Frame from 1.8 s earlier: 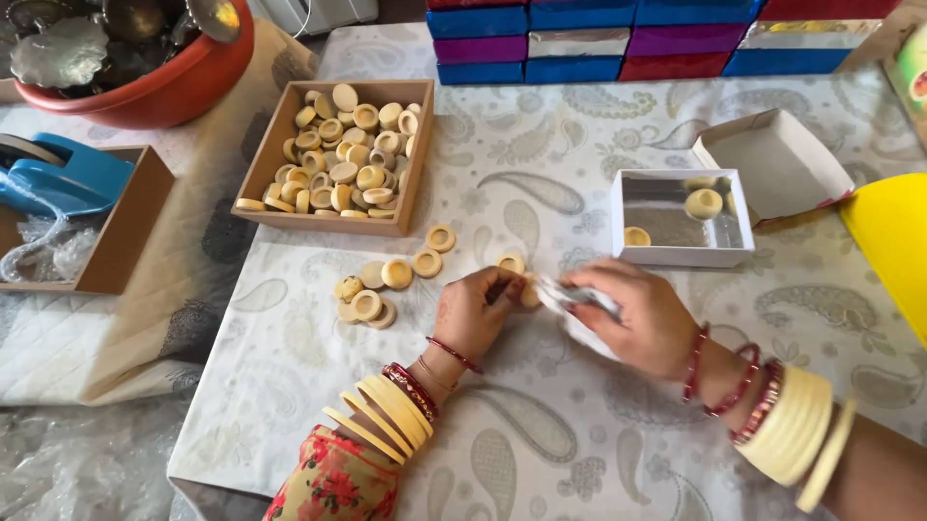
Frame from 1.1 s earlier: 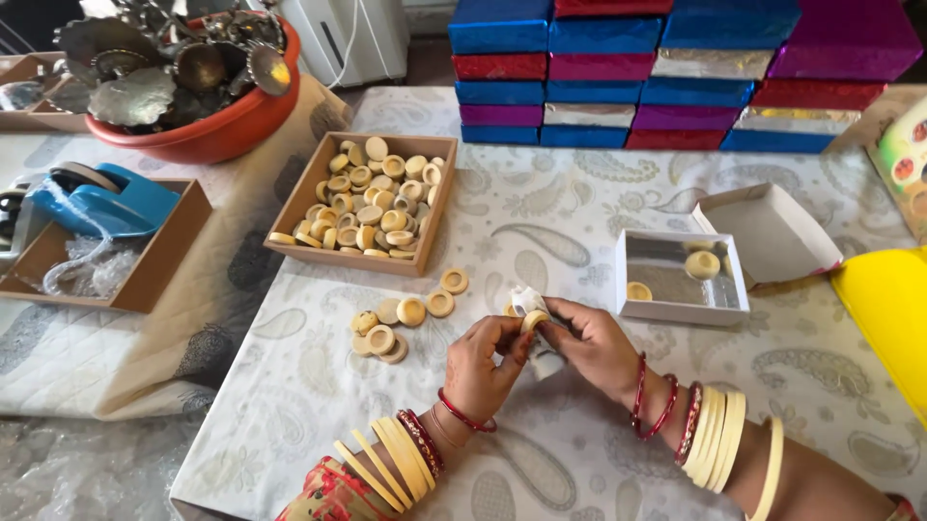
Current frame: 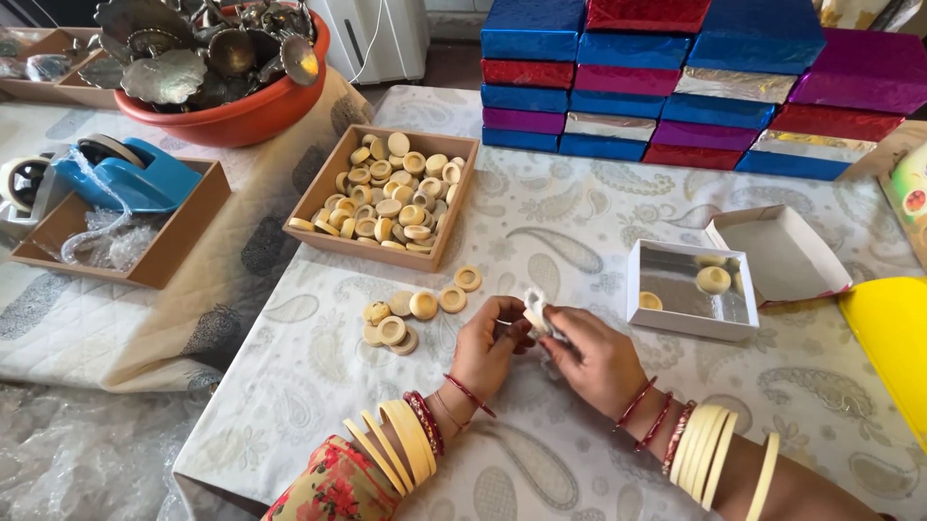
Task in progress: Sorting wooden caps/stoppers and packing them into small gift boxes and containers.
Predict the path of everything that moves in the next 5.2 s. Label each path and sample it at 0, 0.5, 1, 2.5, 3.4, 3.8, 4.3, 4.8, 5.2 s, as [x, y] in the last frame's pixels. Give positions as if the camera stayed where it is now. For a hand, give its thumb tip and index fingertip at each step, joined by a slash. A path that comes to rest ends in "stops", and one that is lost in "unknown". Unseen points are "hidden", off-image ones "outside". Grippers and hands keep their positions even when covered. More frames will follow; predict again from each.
white wiping cloth: [537, 313] [542, 320] [525, 321] [540, 328] [538, 325] [554, 348] [571, 373] [604, 339] [559, 337]
round wooden cap: [530, 321] [530, 323] hidden [536, 321] [531, 323] [536, 346] [542, 375] hidden hidden
round wooden cap: [527, 308] [527, 308] [527, 308] [527, 308] [527, 308] [527, 308] [518, 327] [545, 341] [540, 338]
left hand: [523, 323]/[517, 308] [534, 336]/[525, 313] [537, 334]/[535, 310] [523, 327]/[544, 315] [517, 322]/[538, 310] [529, 334]/[541, 330] [522, 347]/[518, 312] [546, 363]/[548, 320] [539, 356]/[544, 322]
right hand: [546, 341]/[548, 308] [565, 345]/[548, 322] [549, 352]/[539, 310] [560, 351]/[549, 336] [547, 344]/[537, 313] [555, 345]/[544, 335] [544, 389]/[536, 345] [602, 326]/[595, 305] [565, 348]/[552, 331]

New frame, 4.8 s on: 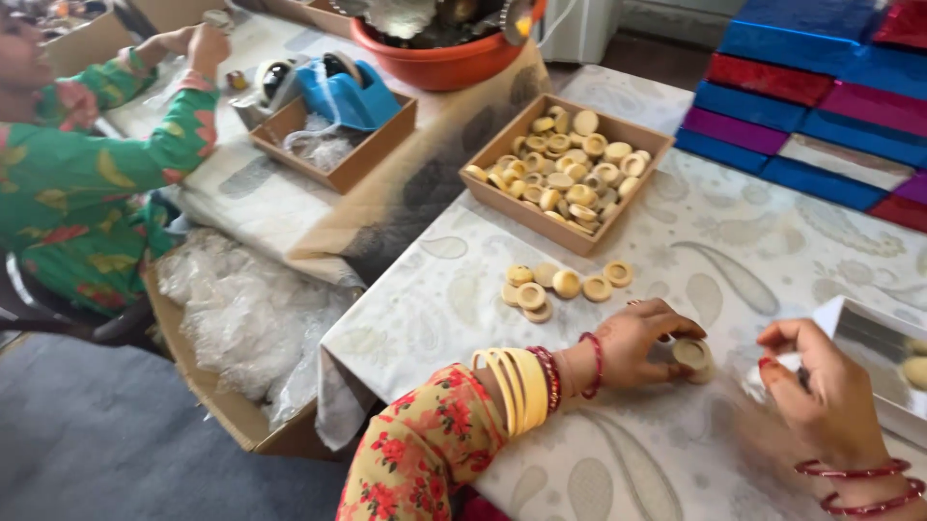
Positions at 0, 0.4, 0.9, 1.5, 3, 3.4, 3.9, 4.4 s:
white wiping cloth: [773, 376] [737, 353] [755, 390] [777, 435] stops
round wooden cap: hidden hidden hidden [705, 352] [865, 335] hidden hidden hidden
round wooden cap: [691, 355] [686, 350] [699, 349] [675, 316] [676, 345] [675, 345] [690, 344] [713, 371]
left hand: [684, 377]/[699, 335] [681, 367]/[696, 335] [697, 367]/[710, 332] [668, 325]/[683, 292] [684, 366]/[691, 343] [683, 366]/[691, 343] [689, 352]/[693, 315] [702, 374]/[715, 344]
right hand: [769, 363]/[765, 338] [732, 368]/[728, 345] [721, 362]/[716, 350] [703, 370]/[716, 346] [872, 349]/[877, 319] [840, 356]/[831, 323] [863, 338]/[851, 301] [722, 403]/[709, 349]

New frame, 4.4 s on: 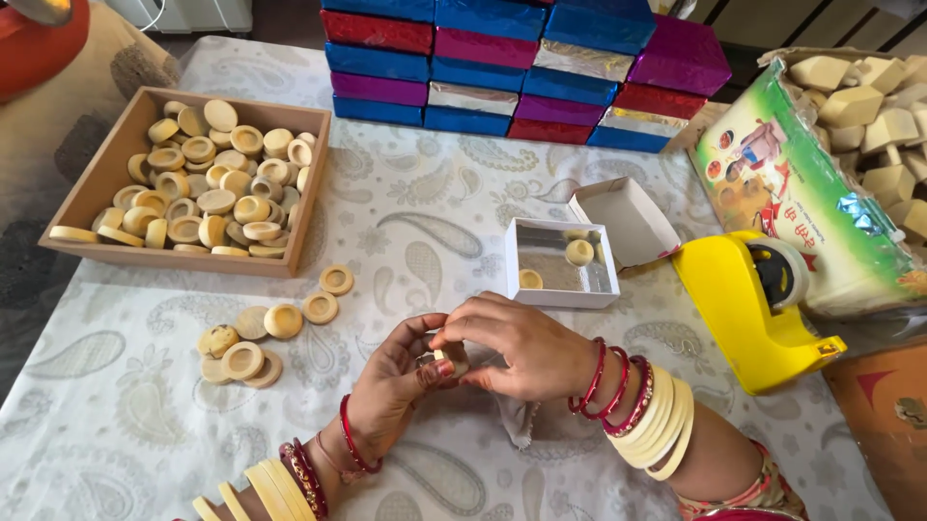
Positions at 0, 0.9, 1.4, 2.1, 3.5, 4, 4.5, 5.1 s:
round wooden cap: [450, 359] [578, 255] [568, 250] [578, 249] [582, 239] stops
left hand: [444, 363]/[446, 320] [442, 366]/[451, 342] [442, 366]/[452, 345] [446, 370]/[454, 346] [437, 360]/[436, 346] [443, 365]/[447, 342] [438, 383]/[443, 356] [447, 369]/[449, 338]
right hand: [467, 388]/[436, 344] [583, 263]/[587, 247] [569, 268]/[569, 242] [589, 257]/[565, 242] [506, 413]/[497, 395] [915, 169]/outside [855, 189]/[857, 176] [846, 147]/[837, 150]

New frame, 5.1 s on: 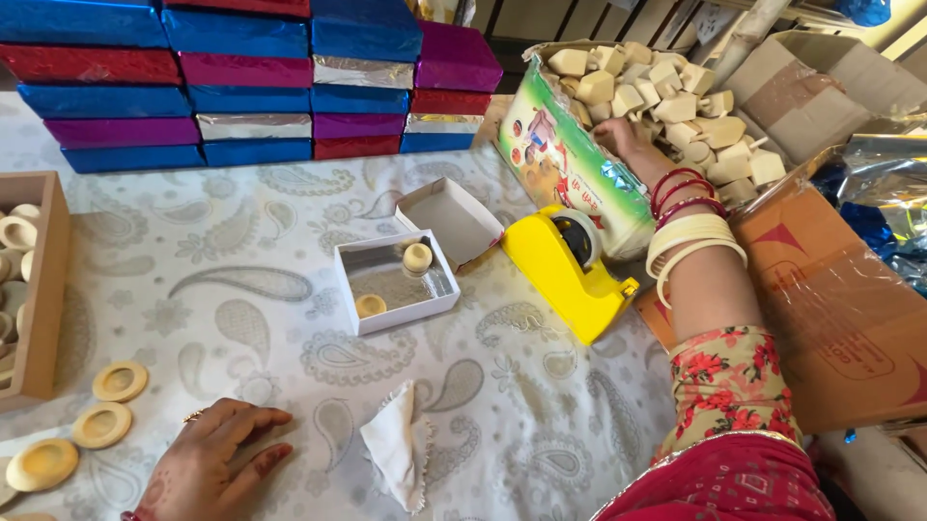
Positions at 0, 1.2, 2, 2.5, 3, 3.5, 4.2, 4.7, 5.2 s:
white wiping cloth: [395, 443] [395, 443] [395, 443] [395, 443] [330, 379] [308, 373] [317, 369] [310, 366] [349, 444]
wooden spinning top: hidden hidden [259, 470] [262, 454] [276, 442] [272, 435] [267, 425] [274, 416] [262, 454]
wooden spinning top: hidden hidden [273, 362] [236, 341] stops
left hand: [294, 446]/[289, 410] [293, 422]/[291, 393] [143, 390]/[154, 379] [171, 401]/[168, 396] [255, 446]/[231, 407] [269, 470]/[246, 432] [280, 459]/[247, 396] [267, 448]/[247, 404] [234, 482]/[235, 421]
right hand: [607, 131]/[603, 134] [597, 139]/[624, 135] [286, 508]/[224, 461] [306, 435]/[261, 410] [326, 406]/[304, 392] [307, 427]/[279, 438] [334, 390]/[301, 375] [316, 408]/[295, 386] [321, 425]/[298, 425]

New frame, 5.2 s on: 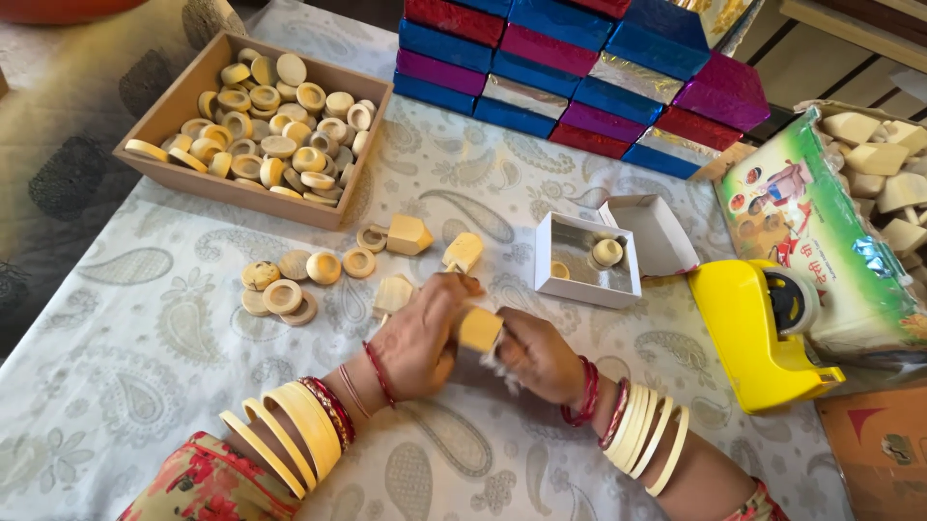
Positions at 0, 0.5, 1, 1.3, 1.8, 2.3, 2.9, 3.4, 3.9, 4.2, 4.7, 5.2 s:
white wiping cloth: [501, 369] [522, 363] [510, 356] [495, 347] [508, 355] [508, 347] [496, 333] [527, 321] [481, 323] [503, 305] [485, 304] [468, 315]
wooden spinning top: [479, 330] [485, 329] [474, 328] [466, 319] [472, 319] [471, 312] [470, 327] [477, 324] [450, 322] [461, 329] [455, 323] [453, 339]
left hand: [449, 341]/[477, 295] [470, 356]/[493, 320] [478, 353]/[484, 310] [474, 323]/[461, 278] [484, 345]/[465, 275] [481, 338]/[463, 277] [472, 349]/[479, 300] [484, 350]/[485, 299] [445, 340]/[460, 301] [436, 347]/[442, 311] [431, 323]/[437, 316] [429, 332]/[443, 322]
right hand: [504, 338]/[483, 330] [509, 324]/[483, 326] [496, 326]/[492, 339] [497, 319]/[492, 335] [502, 316]/[482, 318] [513, 314]/[494, 312] [489, 327]/[506, 327] [538, 322]/[551, 293] [499, 333]/[496, 313] [505, 319]/[511, 307] [487, 346]/[481, 341] [482, 357]/[449, 324]

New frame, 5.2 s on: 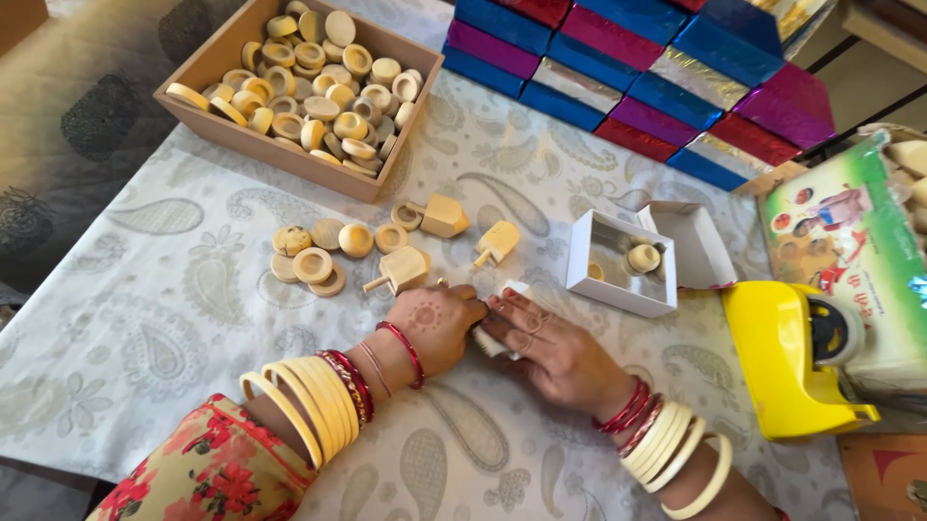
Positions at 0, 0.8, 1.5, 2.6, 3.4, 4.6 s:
white wiping cloth: [500, 318] [529, 325] [544, 337] [509, 281] [548, 323] [551, 333]
wooden spinning top: [485, 340] [494, 337] [502, 333] hidden [506, 320] [535, 361]
left hand: [463, 331]/[477, 322] [475, 335]/[478, 329] [468, 337]/[467, 332] [461, 329]/[466, 318] [482, 324]/[479, 318] [518, 364]/[517, 373]
right hand: [515, 362]/[488, 324] [532, 353]/[514, 312] [542, 336]/[535, 317] [499, 366]/[486, 325] [552, 322]/[549, 305] [550, 371]/[553, 321]

